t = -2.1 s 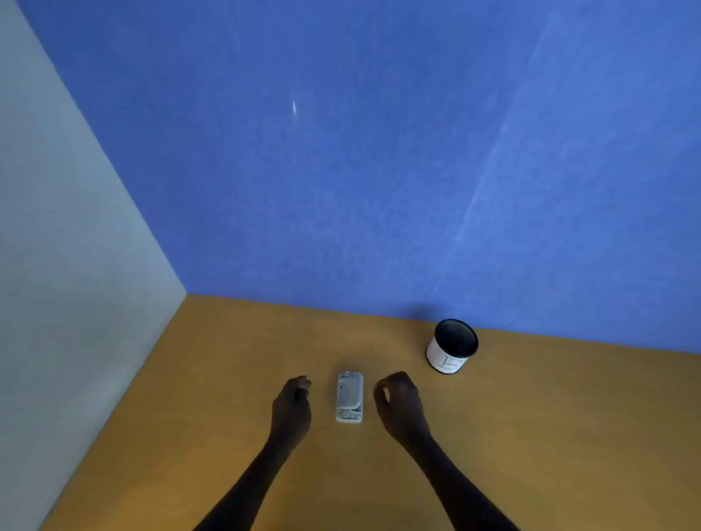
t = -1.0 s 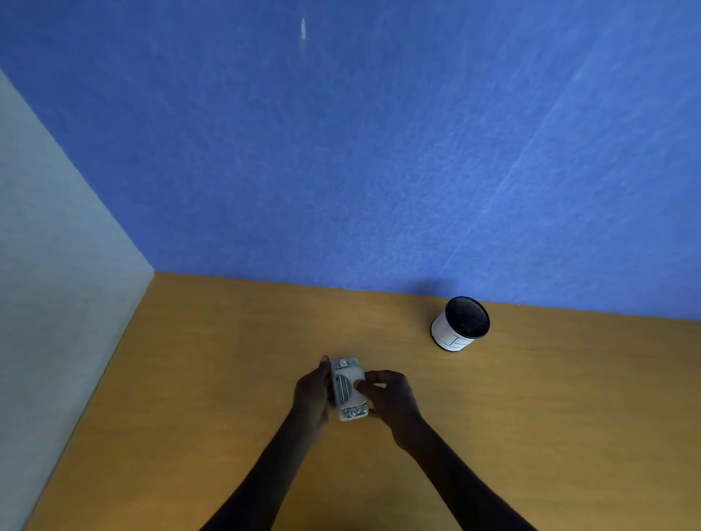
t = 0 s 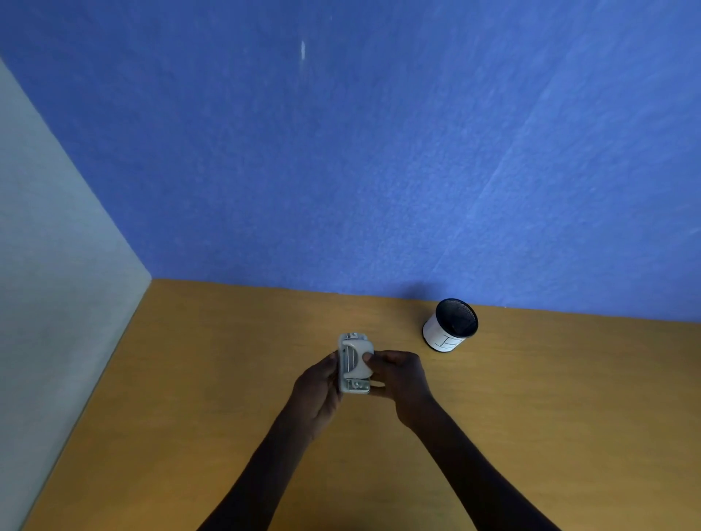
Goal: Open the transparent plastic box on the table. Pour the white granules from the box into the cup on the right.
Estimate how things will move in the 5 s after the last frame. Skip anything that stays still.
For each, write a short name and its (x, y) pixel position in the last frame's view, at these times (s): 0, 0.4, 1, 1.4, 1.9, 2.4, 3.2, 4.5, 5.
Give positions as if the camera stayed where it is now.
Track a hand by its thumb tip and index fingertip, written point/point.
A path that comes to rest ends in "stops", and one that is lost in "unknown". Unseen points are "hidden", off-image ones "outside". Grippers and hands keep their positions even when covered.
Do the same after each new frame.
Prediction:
grey hole-punch-style lid: (355, 362) (359, 351) (359, 354) (355, 362) (359, 357) (374, 356) (376, 383) (378, 395) (378, 395)
transparent plastic box: hidden hidden hidden hidden (338, 372) (337, 370) (322, 371) (374, 359) (458, 331)
white granules: hidden hidden hidden hidden (336, 367) (337, 370) (322, 371) (374, 358) (458, 331)
left hand: (338, 357)/(355, 356) (343, 368)/(354, 346) (341, 356)/(356, 348) (338, 352)/(356, 351) (336, 359)/(349, 356) (324, 363)/(338, 359) (309, 366)/(319, 364) (361, 353)/(375, 352) (354, 358)/(365, 356)
right hand: (366, 358)/(363, 362) (369, 345)/(365, 351) (369, 348)/(367, 353) (364, 356)/(359, 357) (371, 353)/(365, 355) (378, 362)/(367, 367) (385, 379)/(385, 386) (394, 380)/(389, 376) (480, 348)/(480, 347)

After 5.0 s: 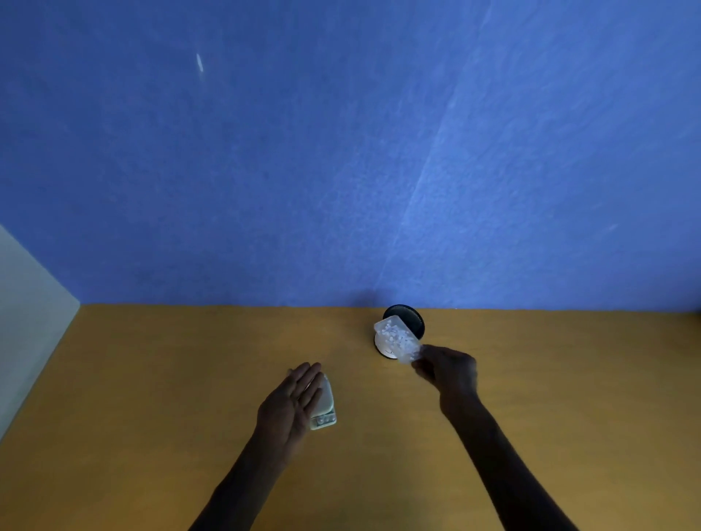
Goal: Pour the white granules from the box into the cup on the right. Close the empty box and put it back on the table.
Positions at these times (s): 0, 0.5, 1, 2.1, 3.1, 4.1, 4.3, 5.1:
grey hole-punch-style lid: (324, 406) (324, 406) (324, 406) (324, 406) (324, 406) (316, 392) (314, 379) (303, 380)
transparent plastic box: (398, 338) (408, 330) (401, 328) (400, 321) (314, 388) (277, 389) (283, 388) hidden
left hand: (294, 375)/(308, 371) (282, 364)/(306, 360) (282, 364)/(306, 359) (297, 362)/(320, 358) (303, 381)/(317, 379) (266, 383)/(276, 381) (274, 380)/(287, 377) (290, 374)/(307, 372)
right hand: (419, 354)/(419, 353) (431, 334)/(433, 336) (415, 314)/(423, 311) (428, 314)/(428, 314) (343, 399)/(336, 414) (321, 390)/(329, 392) (319, 375)/(326, 378) (309, 371)/(315, 375)

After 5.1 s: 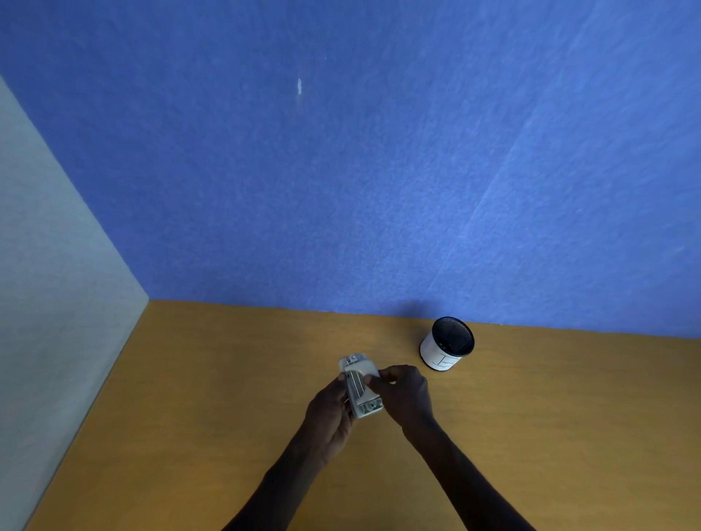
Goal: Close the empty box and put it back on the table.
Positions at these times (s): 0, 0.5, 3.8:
grey hole-punch-style lid: (360, 384) (350, 381) (338, 376)
left hand: (349, 377)/(364, 377) (340, 376)/(354, 372) (301, 383)/(300, 370)
right hand: (368, 376)/(372, 380) (377, 392)/(369, 390) (340, 375)/(346, 381)

